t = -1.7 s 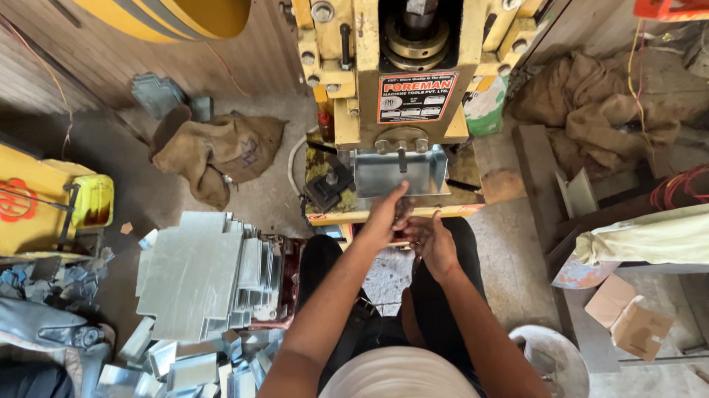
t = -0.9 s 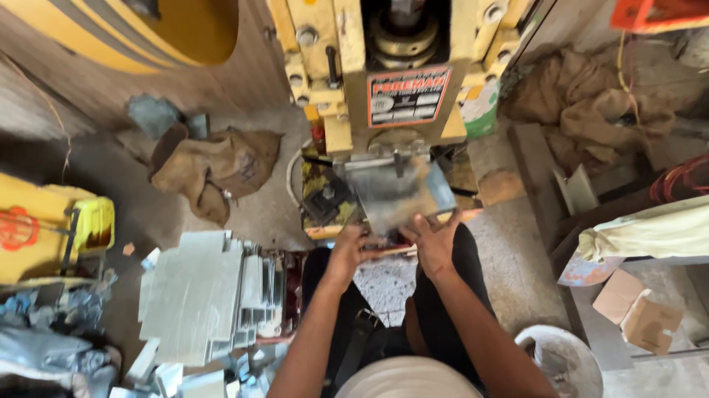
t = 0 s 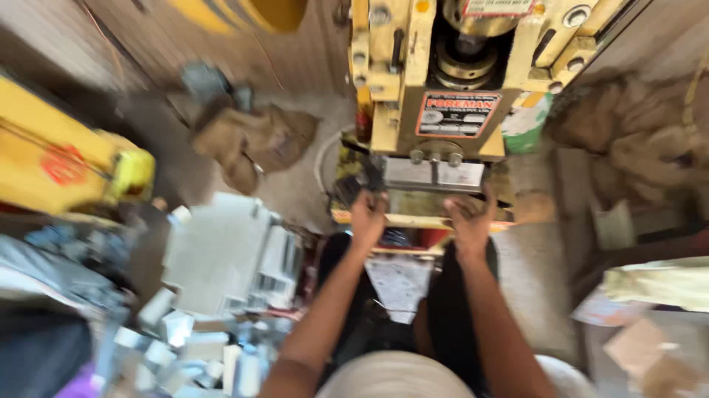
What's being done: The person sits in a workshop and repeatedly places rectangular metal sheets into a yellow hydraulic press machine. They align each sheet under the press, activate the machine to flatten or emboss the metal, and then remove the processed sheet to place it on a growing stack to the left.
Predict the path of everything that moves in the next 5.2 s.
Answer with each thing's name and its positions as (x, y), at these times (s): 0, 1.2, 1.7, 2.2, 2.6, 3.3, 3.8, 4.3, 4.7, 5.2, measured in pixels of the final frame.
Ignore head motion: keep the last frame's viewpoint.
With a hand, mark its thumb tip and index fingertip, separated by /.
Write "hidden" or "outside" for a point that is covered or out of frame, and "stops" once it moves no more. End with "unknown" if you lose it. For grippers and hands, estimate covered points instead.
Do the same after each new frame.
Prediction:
notched galvanized metal sheet: (432, 177) (165, 394) hidden hidden hidden hidden hidden hidden hidden hidden
notched galvanized metal sheet: (217, 254) (217, 254) (223, 249) (217, 257) (213, 262) (207, 264) (216, 266) (380, 236) (425, 220) (421, 208)
left hand: (381, 201)/(368, 202) (326, 263)/(318, 246) (179, 235)/(167, 238) (228, 249)/(192, 243) (264, 259)/(249, 244) (195, 262)/(185, 279) (197, 275)/(193, 294) (338, 223)/(331, 233) (386, 238)/(381, 231) (377, 219)/(383, 221)
right hand: (448, 206)/(484, 186) (325, 318)/(310, 299) (407, 275)/(399, 266) (405, 270)/(397, 264) (395, 272)/(386, 267) (404, 269)/(396, 264) (407, 271)/(398, 266) (427, 277)/(427, 258) (465, 254)/(465, 242) (464, 234)/(470, 214)

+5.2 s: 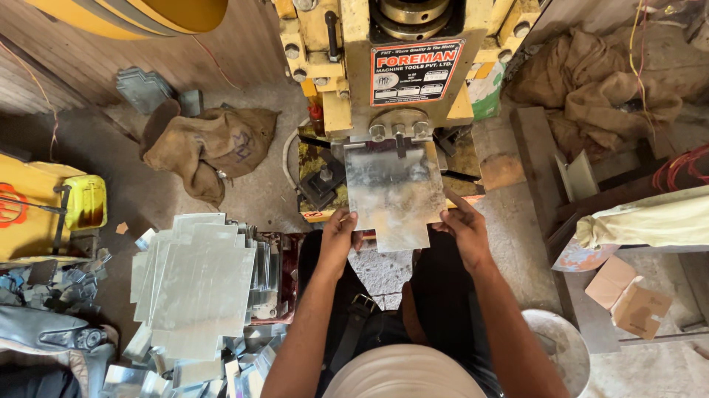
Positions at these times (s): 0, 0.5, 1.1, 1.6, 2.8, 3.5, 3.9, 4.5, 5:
notched galvanized metal sheet: (395, 193) (396, 189) (415, 186) (399, 190) (409, 168) (394, 179) (395, 178) (395, 162) (421, 210)
left hand: (354, 212)/(360, 212) (337, 205)/(355, 209) (339, 213)/(364, 203) (372, 221)/(365, 198) (334, 209)/(361, 210) (365, 213)/(360, 198) (360, 217)/(353, 195) (391, 209)/(383, 196) (386, 216)/(394, 230)
right hand: (442, 213)/(445, 191) (465, 197)/(446, 190) (459, 189)/(458, 179) (460, 215)/(467, 197) (474, 187)/(449, 185) (413, 211)/(406, 212) (408, 210)/(401, 214) (412, 214)/(405, 215) (469, 200)/(430, 197)

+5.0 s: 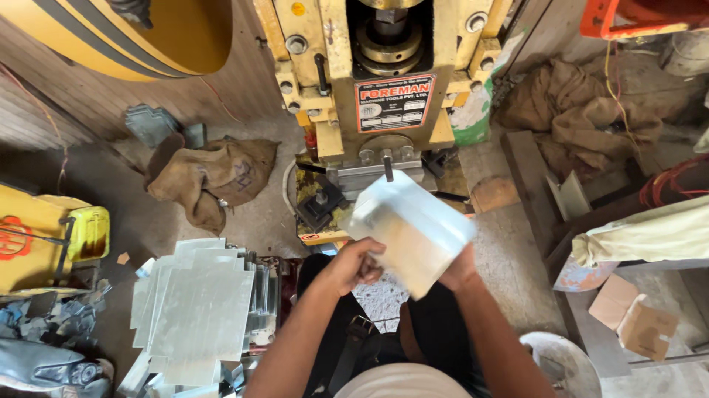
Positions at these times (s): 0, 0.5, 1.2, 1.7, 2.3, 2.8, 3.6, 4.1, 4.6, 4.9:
notched galvanized metal sheet: (410, 230) (385, 188) (383, 185) (388, 179) (341, 246) outside hidden hidden hidden hidden
notched galvanized metal sheet: (199, 315) (199, 315) (199, 315) (199, 315) (199, 315) (199, 315) (187, 299) (332, 256) (384, 225) (386, 215)
left hand: (376, 236)/(385, 250) (362, 226)/(344, 207) (353, 213)/(339, 199) (345, 230)/(342, 193) (369, 291)/(368, 280) (288, 300)/(275, 287) (167, 337)/(163, 320) (288, 268)/(288, 262) (351, 256)/(354, 252) (347, 240)/(351, 236)
right hand: (456, 219)/(420, 217) (404, 218)/(431, 186) (414, 206)/(430, 186) (419, 203)/(434, 176) (392, 250)/(400, 227) (261, 360)/(248, 358) (384, 270)/(374, 269) (390, 295)/(382, 273) (427, 249)/(431, 224) (429, 235)/(432, 214)

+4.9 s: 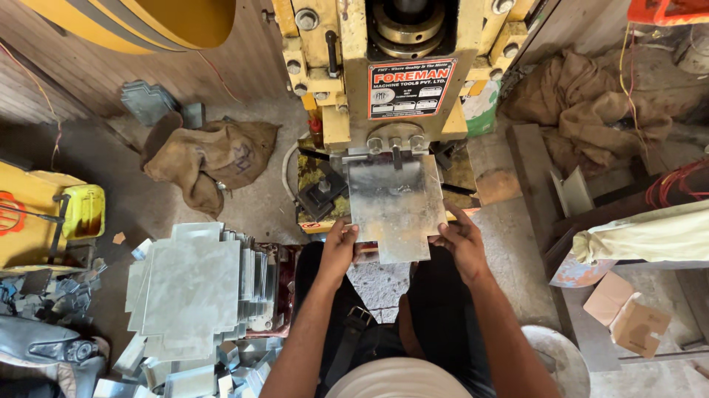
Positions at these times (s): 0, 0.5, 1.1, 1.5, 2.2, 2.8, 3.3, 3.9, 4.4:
notched galvanized metal sheet: (397, 202) (398, 201) (422, 195) (402, 214) (395, 198) (395, 199) (393, 190) (402, 195) (393, 191)
left hand: (357, 227)/(361, 223) (337, 218)/(359, 223) (348, 227)/(379, 217) (382, 241)/(377, 222) (357, 231)/(358, 219) (342, 222)/(356, 225) (336, 212)/(371, 235) (365, 222)/(365, 209) (362, 223)/(353, 201)
right hand: (441, 225)/(444, 203) (465, 210)/(442, 202) (451, 211)/(448, 198) (448, 270)/(439, 262) (454, 217)/(434, 216) (466, 210)/(431, 210) (431, 183)/(423, 186) (408, 222)/(407, 215) (399, 222)/(395, 225)

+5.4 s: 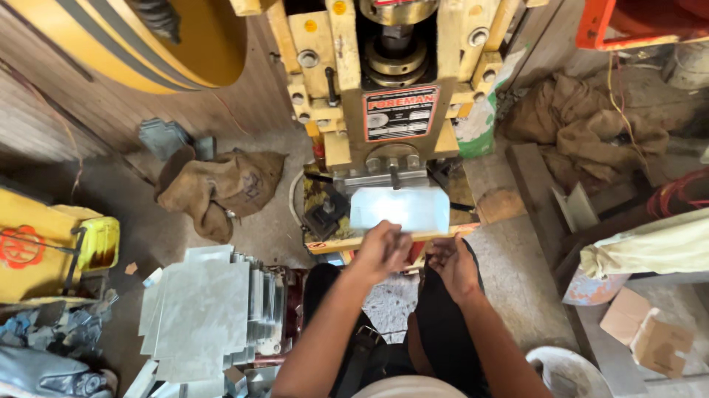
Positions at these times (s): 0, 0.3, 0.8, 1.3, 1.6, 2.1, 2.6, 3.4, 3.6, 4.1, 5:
notched galvanized metal sheet: (399, 210) (383, 250) (392, 202) (392, 189) (393, 190) (394, 208) (338, 257) hidden hidden hidden hidden
notched galvanized metal sheet: (202, 312) (202, 312) (202, 312) (202, 312) (202, 312) (202, 312) (202, 312) (172, 307) (156, 304) (258, 278) (398, 218)
left hand: (397, 224)/(398, 243) (335, 218)/(356, 226) (376, 241)/(350, 215) (363, 215)/(346, 192) (363, 212)/(341, 202) (372, 243)/(353, 220) (372, 315)/(371, 306) (166, 280)/(123, 284) (163, 283)/(100, 290) (221, 285)/(206, 292) (360, 252)/(365, 249)
right hand: (456, 230)/(432, 233) (429, 222)/(419, 202) (425, 220)/(432, 198) (418, 209)/(432, 189) (417, 208)/(434, 186) (441, 220)/(438, 209) (379, 252)/(386, 238) (365, 280)/(356, 279) (370, 281)/(362, 280) (369, 294)/(362, 277) (441, 232)/(443, 213)

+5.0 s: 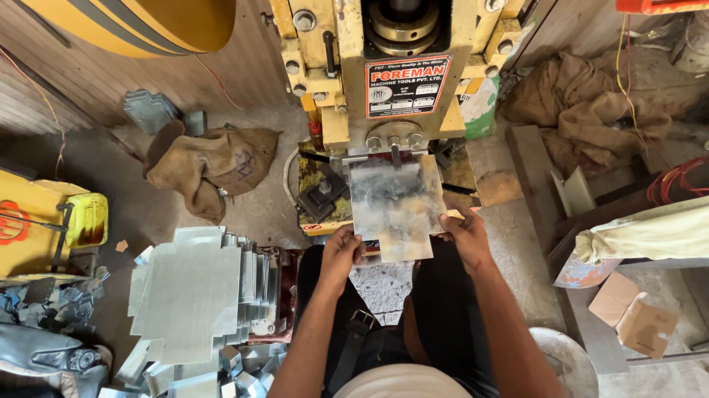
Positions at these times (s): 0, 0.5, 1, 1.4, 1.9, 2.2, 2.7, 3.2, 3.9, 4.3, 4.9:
notched galvanized metal sheet: (398, 202) (397, 202) (402, 193) (412, 208) (393, 198) (389, 196) (397, 191) (403, 186) (389, 187) (391, 186) (395, 186)
left hand: (359, 237)/(364, 233) (340, 222)/(358, 226) (336, 218)/(361, 206) (396, 233)/(385, 216) (355, 237)/(360, 236) (349, 229)/(357, 225) (329, 223)/(355, 224) (350, 213)/(372, 210) (360, 222)/(355, 199) (381, 256)/(386, 250) (398, 204)/(402, 220)
right hand: (441, 217)/(443, 197) (465, 202)/(441, 200) (452, 186)/(438, 183) (432, 297)/(415, 286) (440, 229)/(446, 206) (440, 219)/(436, 202) (463, 207)/(438, 215) (447, 186)/(440, 180) (403, 218)/(399, 221) (404, 217)/(401, 220) (463, 203)/(436, 206)

